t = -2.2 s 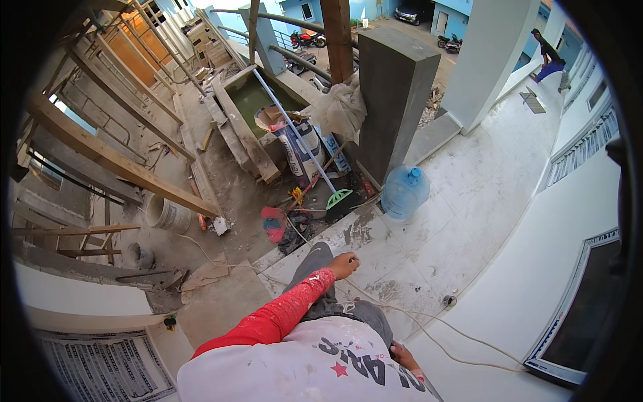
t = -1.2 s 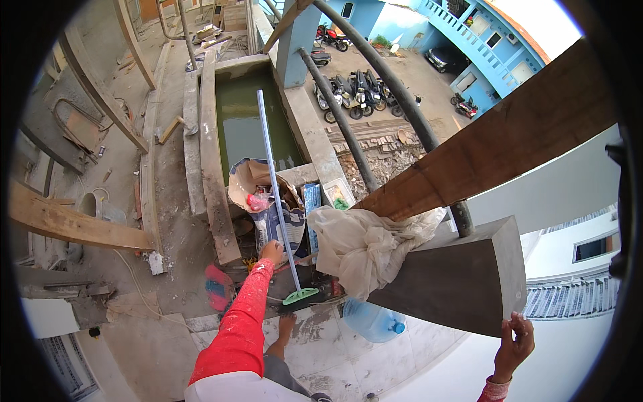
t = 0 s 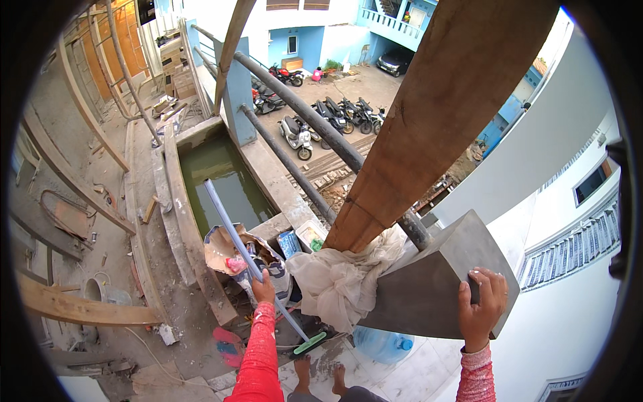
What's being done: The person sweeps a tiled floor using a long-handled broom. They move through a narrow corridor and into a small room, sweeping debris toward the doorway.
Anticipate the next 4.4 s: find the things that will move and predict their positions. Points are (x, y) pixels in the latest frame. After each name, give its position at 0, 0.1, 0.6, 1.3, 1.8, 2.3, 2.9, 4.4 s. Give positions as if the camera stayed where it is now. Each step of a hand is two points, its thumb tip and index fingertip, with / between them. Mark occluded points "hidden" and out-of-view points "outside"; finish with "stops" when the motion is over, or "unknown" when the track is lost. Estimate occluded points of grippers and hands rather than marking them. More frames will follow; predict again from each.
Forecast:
broom with pale blue handle and green head: (266, 290) (265, 304) outside outside hidden hidden hidden hidden
left hand: (265, 270)/(265, 275) (265, 293)/(266, 297) outside unknown
right hand: (469, 283)/(476, 278) (469, 283)/(476, 276) (464, 278)/(472, 270) outside (201, 388)/(203, 385) unknown

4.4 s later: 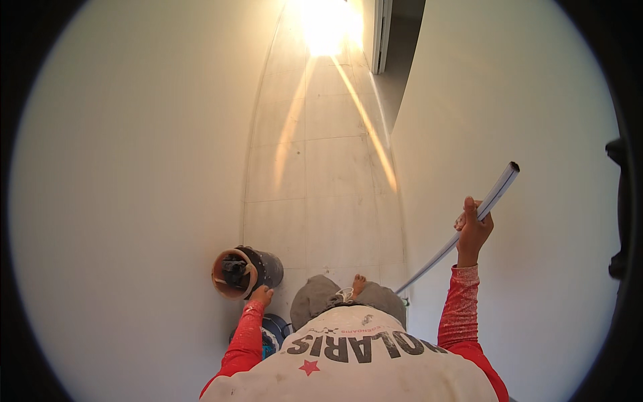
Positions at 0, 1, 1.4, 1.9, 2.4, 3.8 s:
broom with pale blue handle and green head: (437, 258) (359, 24) outside outside outside outside
left hand: (272, 291)/(267, 290) (278, 83)/(275, 87) (253, 91)/(250, 98) (302, 3)/(301, 4) (274, 24)/(271, 28) outside
right hand: (469, 200)/(468, 212) (373, 9)/(374, 15) outside outside outside outside

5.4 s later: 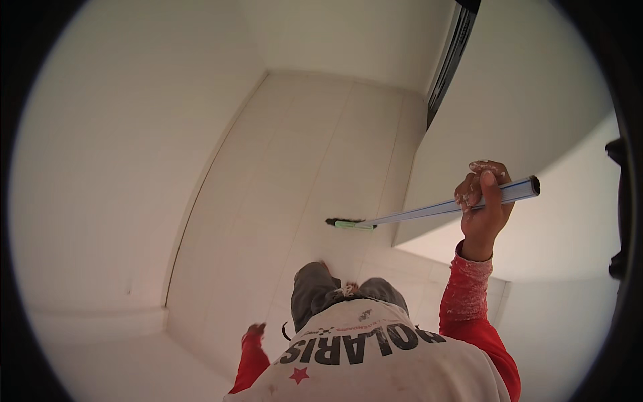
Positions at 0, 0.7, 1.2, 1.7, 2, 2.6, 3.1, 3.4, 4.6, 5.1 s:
broom with pale blue handle and green head: (415, 214) hidden outside outside outside outside outside outside outside outside
left hand: (266, 324)/(265, 330) outside outside outside outside (352, 38)/(347, 44) outside outside (338, 65)/(334, 70) outside

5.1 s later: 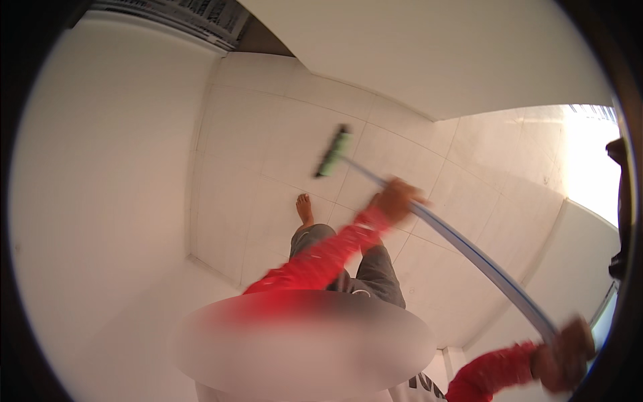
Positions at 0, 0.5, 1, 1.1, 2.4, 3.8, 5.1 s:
broom with pale blue handle and green head: (417, 209) (322, 182) (166, 104) (159, 117) (140, 180) (147, 267) (130, 293)
left hand: (422, 205)/(412, 203) (374, 180)/(379, 176) (222, 79)/(221, 79) (203, 90)/(201, 91) (185, 140)/(190, 142) (192, 234)/(200, 231) (138, 258)/(143, 261)

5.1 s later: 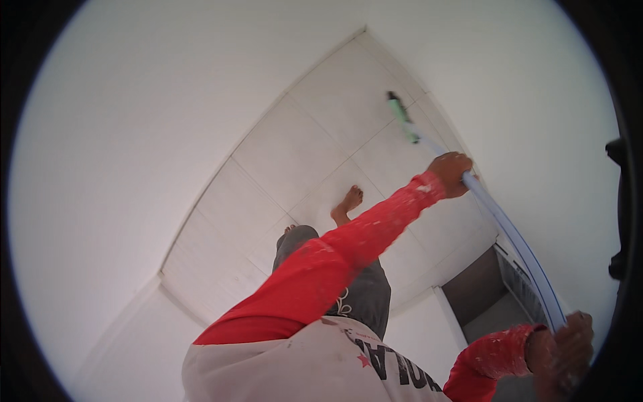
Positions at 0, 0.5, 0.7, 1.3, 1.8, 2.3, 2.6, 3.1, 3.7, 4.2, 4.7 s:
broom with pale blue handle and green head: (470, 181) (276, 268) (334, 255) (378, 199) (516, 181) (474, 51) (419, 27) (453, 7) outside (382, 18) (208, 117)
left hand: (470, 182)/(458, 176) (289, 254)/(284, 256) (355, 238)/(344, 237) (364, 189)/(351, 193) (500, 187)/(493, 183) (468, 91)/(467, 90) (407, 70)/(402, 73) (453, 41)/(447, 43) (452, 32)/(446, 33) (398, 38)/(393, 38) (248, 116)/(248, 125)

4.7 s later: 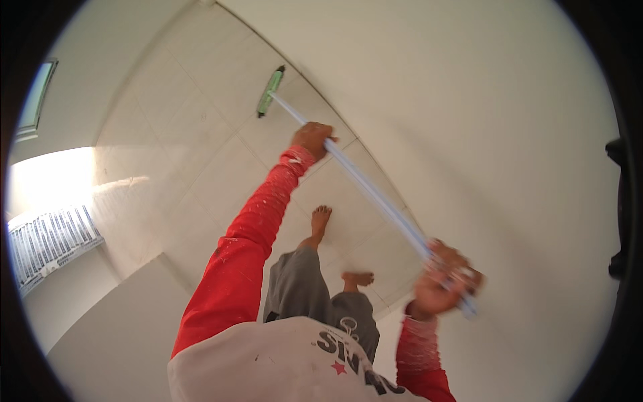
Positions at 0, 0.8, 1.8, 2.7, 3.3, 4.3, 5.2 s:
broom with pale blue handle and green head: (332, 148) (295, 225) (182, 228) (126, 118) (139, 83) (188, 59) (156, 42)
left hand: (336, 143)/(330, 143) (314, 182)/(308, 187) (223, 184)/(229, 197) (173, 97)/(177, 109) (194, 79)/(191, 77) (235, 80)/(229, 83) (215, 74)/(217, 75)
right hand: (457, 277)/(461, 269) (486, 388)/(489, 369) (31, 179)/(51, 197) unknown

